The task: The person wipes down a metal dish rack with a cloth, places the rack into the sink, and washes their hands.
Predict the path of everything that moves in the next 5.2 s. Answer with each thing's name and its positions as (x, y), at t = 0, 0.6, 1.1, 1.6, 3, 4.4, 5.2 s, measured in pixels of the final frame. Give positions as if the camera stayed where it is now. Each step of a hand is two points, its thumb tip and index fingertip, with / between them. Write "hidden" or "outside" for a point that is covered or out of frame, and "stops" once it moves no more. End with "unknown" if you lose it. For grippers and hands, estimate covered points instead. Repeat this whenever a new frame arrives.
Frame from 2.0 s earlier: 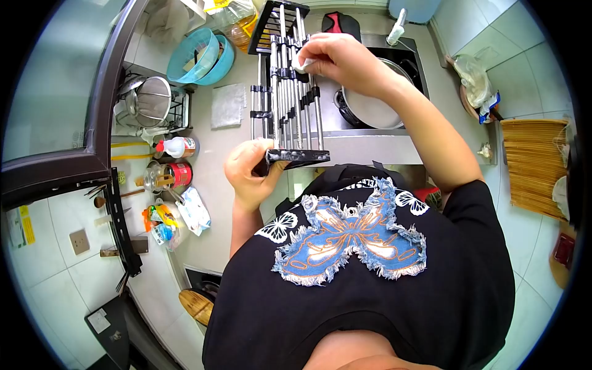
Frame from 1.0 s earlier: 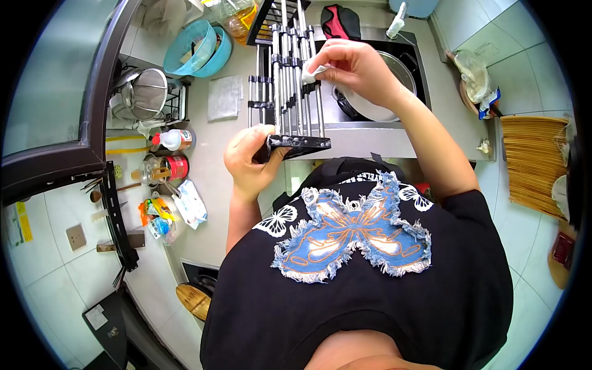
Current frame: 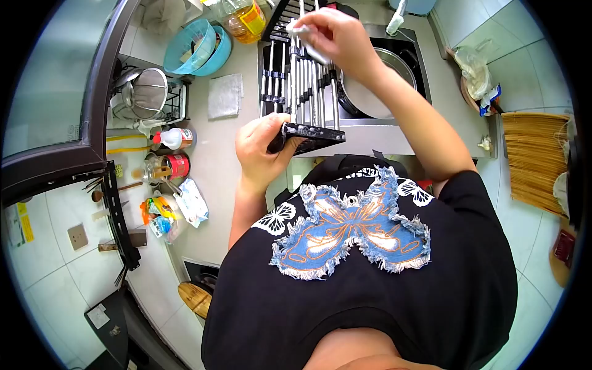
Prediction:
metal dish rack with black ends: (300, 72) (280, 64) (258, 66) (266, 74) (276, 76) (247, 58) (243, 57)
small white wiping cloth: (303, 37) (312, 63) (270, 65) (236, 57) (257, 25) (289, 112) (316, 55)
left hand: (308, 134)/(292, 122) (287, 109)/(272, 101) (229, 92)/(225, 92) (177, 113)/(201, 102) (186, 112)/(219, 102) (170, 118)/(188, 103) (161, 118)/(182, 105)
right hand: (300, 39)/(293, 33) (318, 61)/(310, 53) (285, 66)/(277, 58) (246, 56)/(243, 43) (273, 26)/(263, 15) (294, 93)/(291, 89) (321, 49)/(316, 38)

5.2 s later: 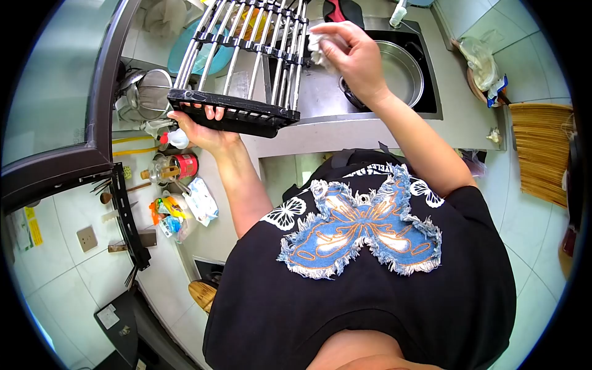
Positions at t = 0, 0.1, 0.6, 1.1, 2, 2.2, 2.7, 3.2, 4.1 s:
metal dish rack with black ends: (245, 54) (246, 51) (254, 54) (268, 53) (317, 44) (326, 46) (347, 45) (331, 37) (265, 60)
small white wiping cloth: (319, 49) (298, 72) (317, 49) (369, 25) (398, 17) (397, 8) (379, 13) (368, 80) (314, 84)
left hand: (166, 117)/(186, 104) (166, 113)/(186, 100) (169, 115)/(194, 109) (177, 111)/(195, 110) (241, 86)/(268, 78) (259, 86)/(285, 82) (291, 80)/(322, 95) (291, 68)/(310, 60) (260, 83)/(244, 90)
right hand: (324, 43)/(318, 32) (304, 69)/(297, 61) (323, 49)/(323, 43) (371, 18)/(367, 14) (394, 6)/(394, 19) outside/(391, 8) outside/(366, 11) (353, 59)/(331, 54) (320, 86)/(318, 79)

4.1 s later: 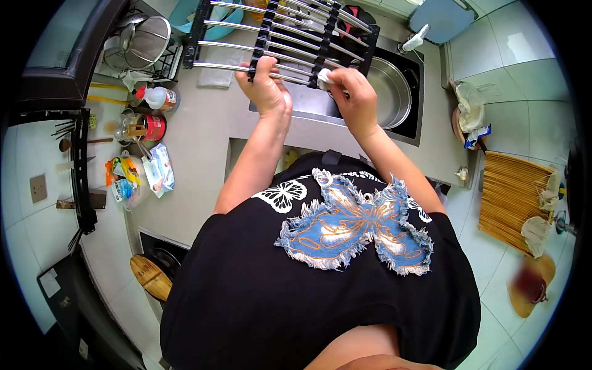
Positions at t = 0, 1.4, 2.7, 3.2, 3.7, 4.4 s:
metal dish rack with black ends: (285, 39) (293, 38) (285, 6) (304, 14) (293, 18) (300, 26)
small white wiping cloth: (325, 78) (329, 89) (305, 85) (348, 61) (354, 77) (360, 82)
left hand: (272, 59)/(251, 62) (275, 22)/(237, 11) (298, 10)/(241, 15) (301, 33)/(258, 24) (289, 40)/(242, 27) (295, 59)/(256, 33)
right hand: (329, 82)/(331, 75) (336, 93)/(331, 80) (306, 104)/(303, 100) (337, 56)/(348, 57) (355, 63)/(346, 67) (345, 74)/(341, 68)

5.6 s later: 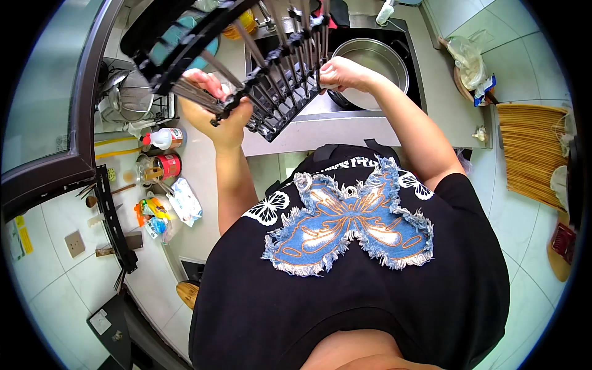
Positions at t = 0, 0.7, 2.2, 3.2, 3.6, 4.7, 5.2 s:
metal dish rack with black ends: (254, 60) (238, 68) (272, 53) (222, 58) (236, 54) (247, 52) (248, 46)
small white wiping cloth: (327, 79) (321, 64) (325, 92) (296, 93) (278, 56) (284, 68) (286, 66)
left hand: (249, 91)/(205, 77) (216, 104)/(177, 73) (200, 47)/(194, 30) (219, 76)/(186, 72) (243, 75)/(204, 62) (254, 78)/(215, 62) (262, 78)/(209, 66)
right hand: (315, 81)/(324, 86) (307, 76)/(306, 66) (303, 91)/(294, 94) (283, 75)/(291, 92) (287, 57)/(278, 53) (284, 72)/(282, 60) (282, 96)/(279, 93)

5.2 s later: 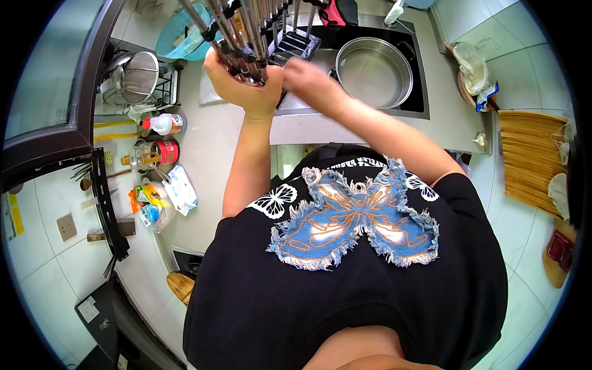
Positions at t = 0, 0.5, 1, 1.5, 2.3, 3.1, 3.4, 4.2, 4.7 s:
metal dish rack with black ends: (264, 28) (257, 35) (270, 30) (266, 31) (223, 28) (261, 24) (226, 22) (220, 25) (216, 24)
small white wiping cloth: (296, 55) (299, 54) (286, 61) (295, 55) (276, 74) (307, 40) (290, 53) (270, 89) (295, 80)
left hand: (275, 60)/(222, 45) (265, 63)/(223, 47) (274, 65)/(235, 44) (271, 67)/(228, 45) (256, 76)/(200, 54) (274, 73)/(224, 46) (250, 78)/(197, 53) (249, 78)/(200, 50) (243, 75)/(195, 48)
right hand: (290, 84)/(286, 81) (307, 54)/(305, 49) (301, 57)/(295, 50) (299, 56)/(295, 51) (283, 83)/(275, 72) (314, 49)/(311, 44) (297, 64)/(289, 56) (283, 99)/(278, 95) (310, 84)/(300, 78)

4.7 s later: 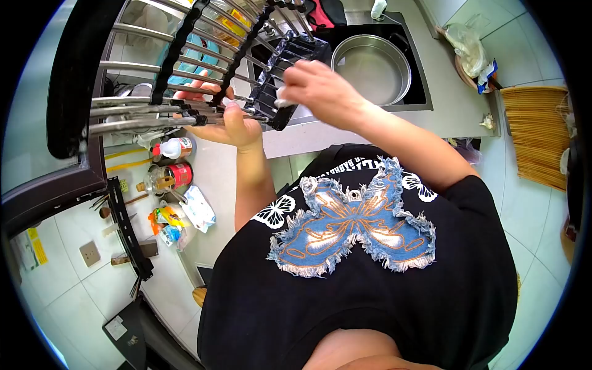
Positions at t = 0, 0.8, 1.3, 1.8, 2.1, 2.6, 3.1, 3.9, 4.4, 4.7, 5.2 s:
metal dish rack with black ends: (194, 60) (184, 69) (233, 58) (259, 58) (260, 60) (273, 50) (278, 54) (262, 66) (264, 61) stops
small white wiping cloth: (282, 97) (326, 43) (307, 41) (302, 35) (281, 19) (295, 21) (305, 36) (310, 43) (334, 17) (319, 29) (321, 8)
left hand: (228, 105)/(180, 85) (213, 111)/(168, 95) (215, 95)/(186, 63) (220, 80)/(215, 57) (224, 76)/(229, 53) (246, 58)/(222, 47) (306, 71)/(282, 48) (312, 88)/(298, 63) (308, 93)/(290, 67) (310, 96)/(294, 65) (302, 97)/(281, 61)
right hand: (298, 99)/(287, 94) (335, 46)/(324, 40) (313, 37)/(305, 44) (317, 25)/(293, 34) (291, 9)/(268, 12) (283, 27)/(281, 18) (294, 41)/(287, 46) (303, 31)/(304, 37) outside (305, 30)/(304, 28) (328, 4)/(324, 2)

